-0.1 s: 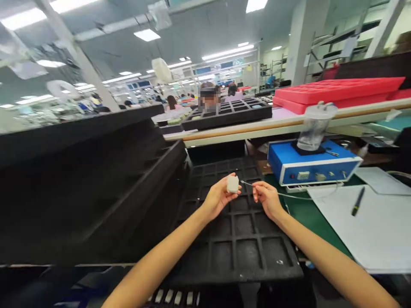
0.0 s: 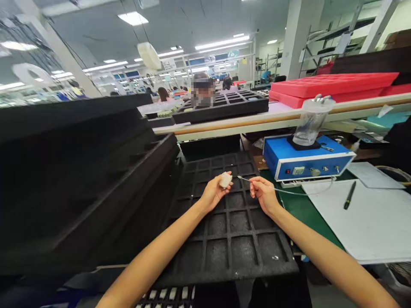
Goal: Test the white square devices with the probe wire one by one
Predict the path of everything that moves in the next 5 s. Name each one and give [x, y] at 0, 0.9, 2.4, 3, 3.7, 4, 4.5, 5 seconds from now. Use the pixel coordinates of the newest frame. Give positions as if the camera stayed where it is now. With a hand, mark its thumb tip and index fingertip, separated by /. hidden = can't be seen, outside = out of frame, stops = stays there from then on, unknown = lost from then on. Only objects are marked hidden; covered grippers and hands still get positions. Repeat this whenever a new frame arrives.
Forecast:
white square device: [225, 180] [232, 193] [237, 195] stops
thin clear probe wire: [286, 192] [271, 190] [263, 189] [264, 188] [279, 190] stops
left hand: [226, 178]/[231, 175] [233, 194]/[237, 188] [239, 202]/[241, 189] stops
right hand: [252, 183]/[250, 183] [247, 187]/[242, 186] [251, 192]/[246, 194] [248, 189]/[246, 193] [245, 191]/[243, 193] stops

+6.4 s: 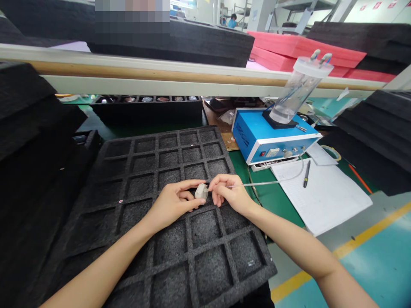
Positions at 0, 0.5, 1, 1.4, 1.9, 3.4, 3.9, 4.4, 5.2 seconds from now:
white square device: [202, 193] [202, 193] [149, 158] [122, 149] [109, 139] [121, 153] stops
thin clear probe wire: [261, 183] [262, 183] [264, 186] [263, 185] [264, 183] hidden hidden [246, 183] [263, 186]
left hand: [206, 201]/[204, 184] [205, 201]/[204, 184] [146, 156]/[150, 153] [111, 143]/[108, 143] [117, 136]/[112, 137] unknown
right hand: [214, 189]/[211, 192] [214, 188]/[210, 192] [223, 181]/[220, 183] [220, 184]/[217, 186] [220, 185]/[216, 187] unknown

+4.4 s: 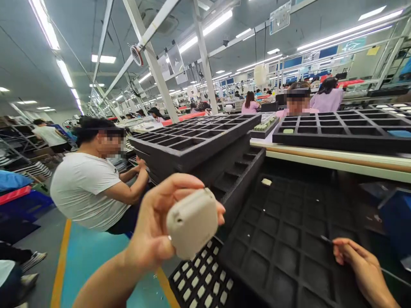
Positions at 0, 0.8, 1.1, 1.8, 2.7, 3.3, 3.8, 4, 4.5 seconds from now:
white square device: hidden [315, 230] [318, 238] [319, 239] [319, 242] [315, 238] stops
thin clear probe wire: [389, 273] outside [398, 280] [379, 269] [405, 288] outside outside stops
right hand: [337, 242]/[334, 243] [346, 251]/[344, 251] [347, 253]/[346, 254] [341, 245]/[344, 252] [342, 248]/[341, 254] [341, 249]/[339, 250] stops

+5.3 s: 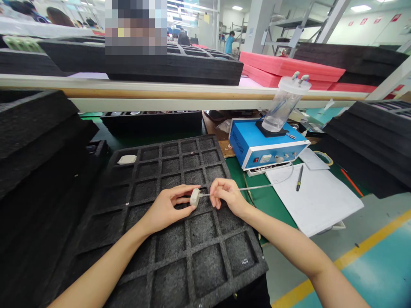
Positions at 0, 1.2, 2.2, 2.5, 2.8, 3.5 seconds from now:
white square device: [195, 198] [195, 197] [194, 199] [196, 199] [187, 190] [121, 174]
left hand: [197, 206]/[202, 187] [198, 206]/[202, 187] [197, 207]/[202, 189] [196, 209]/[202, 189] [188, 197]/[192, 180] [119, 164]/[118, 163]
right hand: [214, 193]/[212, 195] [213, 193]/[212, 195] [213, 194]/[211, 195] [215, 193]/[214, 195] [219, 187]/[219, 190] [217, 190]/[217, 192]

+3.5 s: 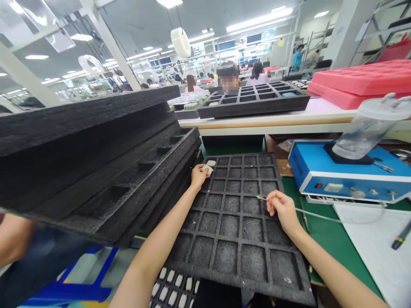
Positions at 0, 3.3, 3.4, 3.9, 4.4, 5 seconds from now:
purple square device: hidden [229, 205] [245, 181] [248, 184] [251, 189] [251, 190]
thin clear probe wire: [311, 214] [304, 200] [306, 201] [302, 203] [297, 205] [296, 205]
left hand: [208, 164]/[207, 163] [234, 194]/[237, 186] [243, 188]/[242, 179] [247, 182]/[252, 181] [251, 196]/[255, 183] [251, 197]/[255, 184]
right hand: [269, 200]/[268, 201] [265, 194]/[263, 195] [267, 193]/[265, 194] [268, 189]/[268, 191] [267, 193]/[266, 195] [266, 193]/[265, 195]

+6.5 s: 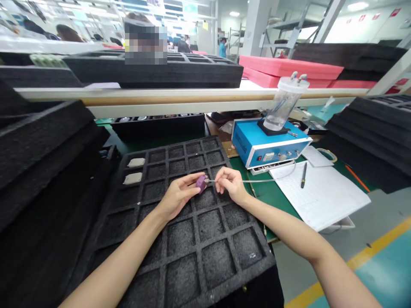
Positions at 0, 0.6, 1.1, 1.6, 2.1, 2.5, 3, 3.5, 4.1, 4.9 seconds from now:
left hand: [204, 189]/[205, 174] [203, 189]/[204, 174] [202, 189]/[204, 174] [202, 190]/[203, 175] [202, 190]/[204, 174] [202, 190]/[204, 174] [202, 191]/[204, 175] [202, 191]/[204, 175] [195, 177]/[199, 175] unknown

